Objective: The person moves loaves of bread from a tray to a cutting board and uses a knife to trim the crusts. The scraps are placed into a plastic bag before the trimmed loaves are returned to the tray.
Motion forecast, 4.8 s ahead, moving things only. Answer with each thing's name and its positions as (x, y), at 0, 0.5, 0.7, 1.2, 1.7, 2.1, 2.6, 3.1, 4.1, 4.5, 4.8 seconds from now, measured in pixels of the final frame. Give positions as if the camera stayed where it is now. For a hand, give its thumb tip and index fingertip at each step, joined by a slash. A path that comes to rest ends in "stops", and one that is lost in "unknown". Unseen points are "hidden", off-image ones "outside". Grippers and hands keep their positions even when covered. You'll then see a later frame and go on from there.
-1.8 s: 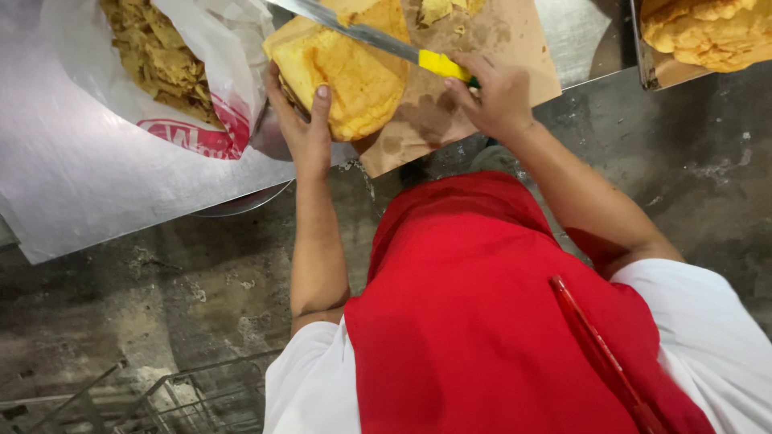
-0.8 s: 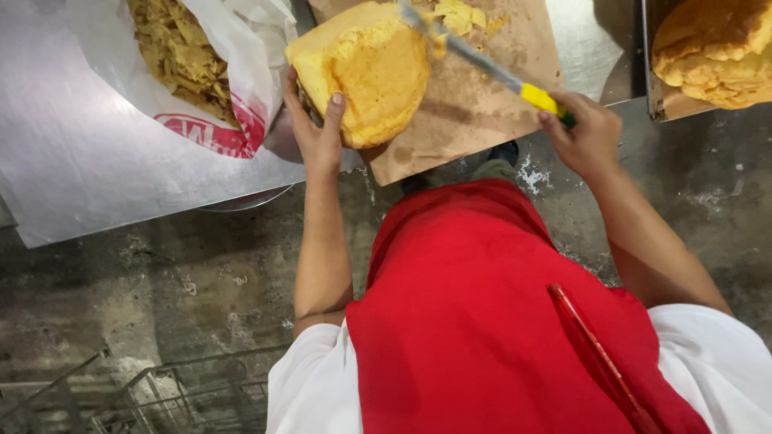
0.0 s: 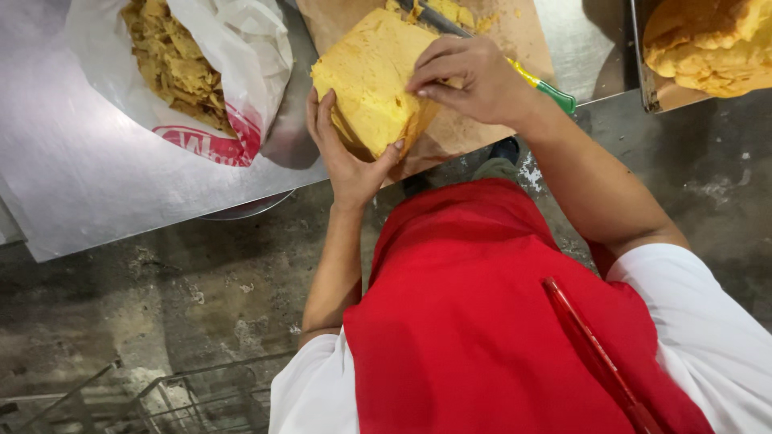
pale yellow bread loaf: (376, 84) (377, 86) (371, 94) outside outside outside outside outside outside outside hidden
left hand: (400, 139)/(328, 94) (393, 148)/(308, 106) (386, 160)/(307, 115) outside outside outside outside outside outside outside outside
right hand: (420, 97)/(410, 82) (455, 19)/outside (420, 68)/(411, 33) outside outside outside outside outside (757, 25)/outside outside outside

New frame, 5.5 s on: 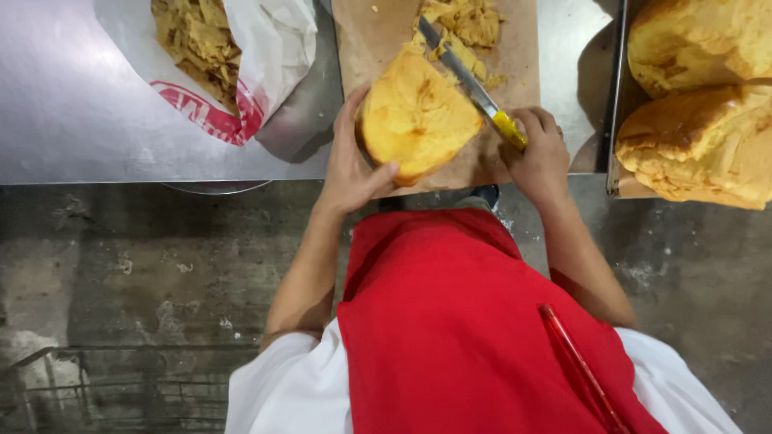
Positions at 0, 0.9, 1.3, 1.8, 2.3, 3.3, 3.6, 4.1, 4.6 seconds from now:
knife with yellow and green handle: (476, 92) (416, 112) (427, 103) (443, 84) (500, 87) (449, 123) (427, 145) (455, 136) (459, 113)
left hand: (399, 167)/(362, 95) (399, 126)/(373, 87) (404, 131)/(375, 88) (402, 130)/(378, 86) (412, 123)/(397, 88) (421, 181)/(374, 87) (425, 159)/(365, 77) stops
right hand: (505, 142)/(512, 120) (481, 149)/(479, 120) (496, 142)/(495, 119) (507, 127)/(511, 106) (532, 138)/(525, 134) (509, 186)/(517, 163) (490, 191)/(495, 166) (517, 187)/(524, 165) (514, 169)/(522, 146)

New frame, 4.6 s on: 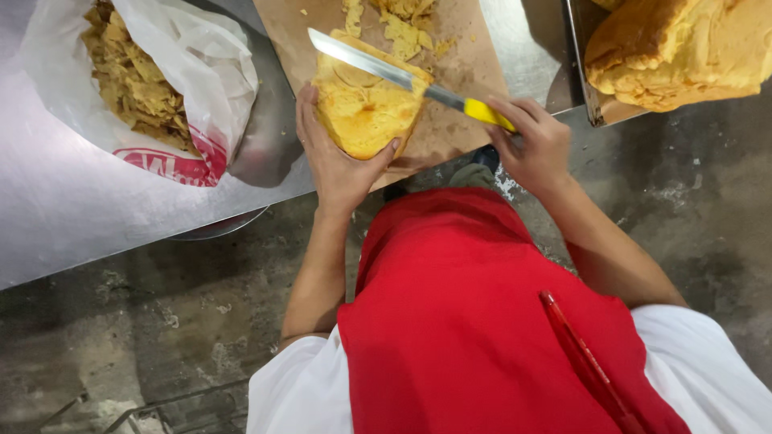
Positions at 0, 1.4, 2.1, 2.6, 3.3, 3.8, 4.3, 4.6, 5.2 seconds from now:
knife with yellow and green handle: (422, 87) outside (377, 79) (393, 67) (461, 76) (488, 86) (443, 74) (378, 114) (413, 100)
golden-crusted bread loaf: (368, 96) (356, 123) (367, 104) (372, 105) (370, 106) (368, 106) (372, 102) (377, 85) (378, 88)
left hand: (395, 142)/(314, 88) (284, 153)/(316, 126) (328, 102)/(313, 75) (331, 101)/(319, 76) (330, 106)/(316, 80) (330, 110)/(318, 84) (394, 161)/(316, 98) (407, 139)/(317, 95) (405, 136)/(322, 95)
right hand: (494, 128)/(495, 103) (430, 46)/(425, 47) (444, 104)/(448, 80) (469, 91)/(475, 66) (509, 108)/(513, 87) (530, 126)/(537, 108) (484, 120)/(477, 109) (455, 145)/(454, 120) (492, 140)/(497, 117)

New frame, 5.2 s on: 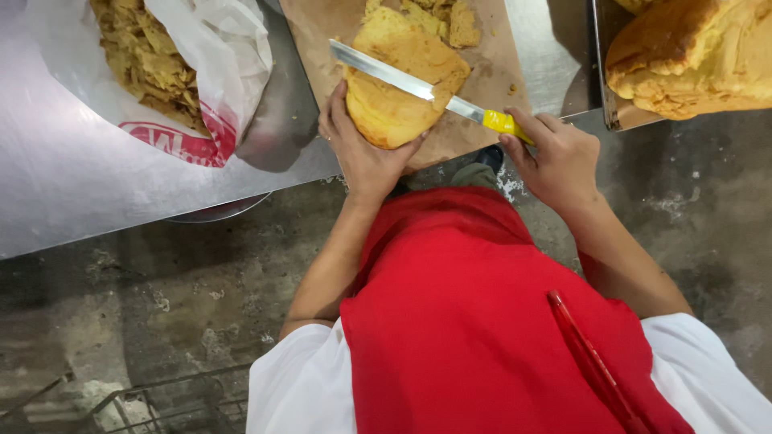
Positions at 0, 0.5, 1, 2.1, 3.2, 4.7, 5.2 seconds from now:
knife with yellow and green handle: (434, 94) (447, 70) (463, 50) (438, 103) (435, 85) (471, 77) (362, 122)
golden-crusted bread loaf: (402, 80) (400, 82) (409, 84) (414, 93) (421, 98) (434, 100) (400, 131)
left hand: (424, 131)/(344, 84) (426, 131)/(348, 85) (423, 136)/(351, 90) (369, 109)/(348, 79) (382, 116)/(367, 85) (461, 154)/(392, 71) (425, 189)/(353, 136)
right hand: (512, 140)/(519, 116) (515, 118)/(525, 94) (510, 94)/(515, 78) (497, 150)/(502, 129) (499, 132)/(506, 115) (492, 84)/(480, 70) (445, 128)/(438, 108)

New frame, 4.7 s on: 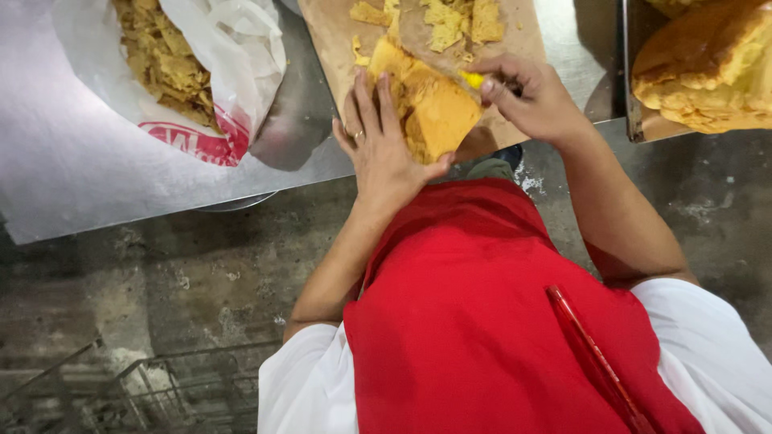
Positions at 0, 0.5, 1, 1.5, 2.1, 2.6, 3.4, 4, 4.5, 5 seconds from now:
knife with yellow and green handle: (464, 77) (350, 122) (372, 125) (383, 114) (251, 80) (432, 55) (419, 93) (421, 74) (407, 38) (407, 38)
golden-crusted bread loaf: (425, 102) (392, 133) (395, 135) (398, 138) (401, 143) (401, 137) (401, 138) (403, 136) stops
left hand: (453, 156)/(380, 74) (419, 190)/(343, 139) (420, 195)/(344, 140) (420, 196)/(350, 145) (419, 200)/(351, 155) (416, 206)/(348, 159) (416, 204)/(352, 161) (416, 204)/(353, 159) (420, 200)/(357, 158) (423, 199)/(359, 153)
right hand: (485, 85)/(474, 70) (435, 131)/(428, 111) (457, 135)/(449, 116) (465, 131)/(460, 109) (362, 121)/(364, 100) (447, 67)/(447, 57) (482, 126)/(477, 115) (479, 76)/(486, 81) (404, 70)/(398, 53) (396, 65)/(389, 53)

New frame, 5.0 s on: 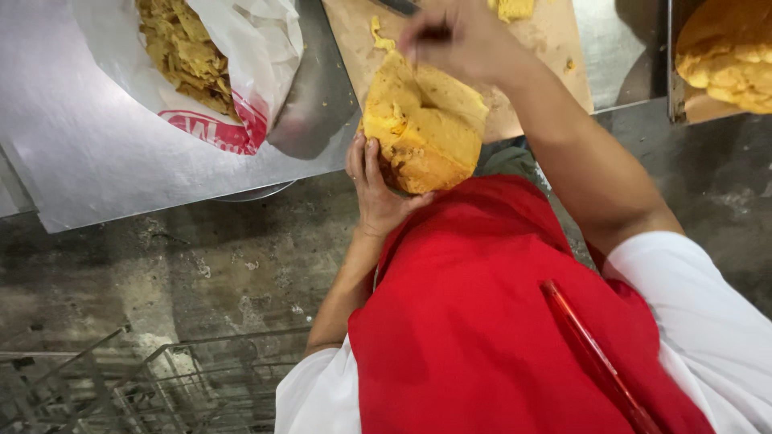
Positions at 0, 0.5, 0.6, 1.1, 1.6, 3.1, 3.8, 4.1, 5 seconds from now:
knife with yellow and green handle: (404, 7) (404, 7) (404, 7) (404, 7) (408, 35) (466, 99) (459, 96) (439, 84) (477, 40)
golden-crusted bread loaf: (422, 123) (421, 125) (420, 122) (412, 119) (404, 107) (416, 109) (421, 118) (420, 119) (449, 124)
left hand: (437, 190)/(371, 144) (441, 190)/(367, 138) (432, 192)/(352, 139) (405, 159)/(341, 124) (434, 173)/(350, 109) (436, 168)/(357, 102) (432, 172)/(360, 108) (432, 173)/(360, 110) (415, 79)/(407, 61)
right hand: (410, 53)/(403, 40) (424, 81)/(418, 73) (444, 41)/(439, 33) (478, 93)/(473, 77) (486, 60)/(489, 32) (537, 105)/(547, 84) (522, 101)/(532, 77) (503, 94)/(510, 67) (441, 87)/(441, 51)

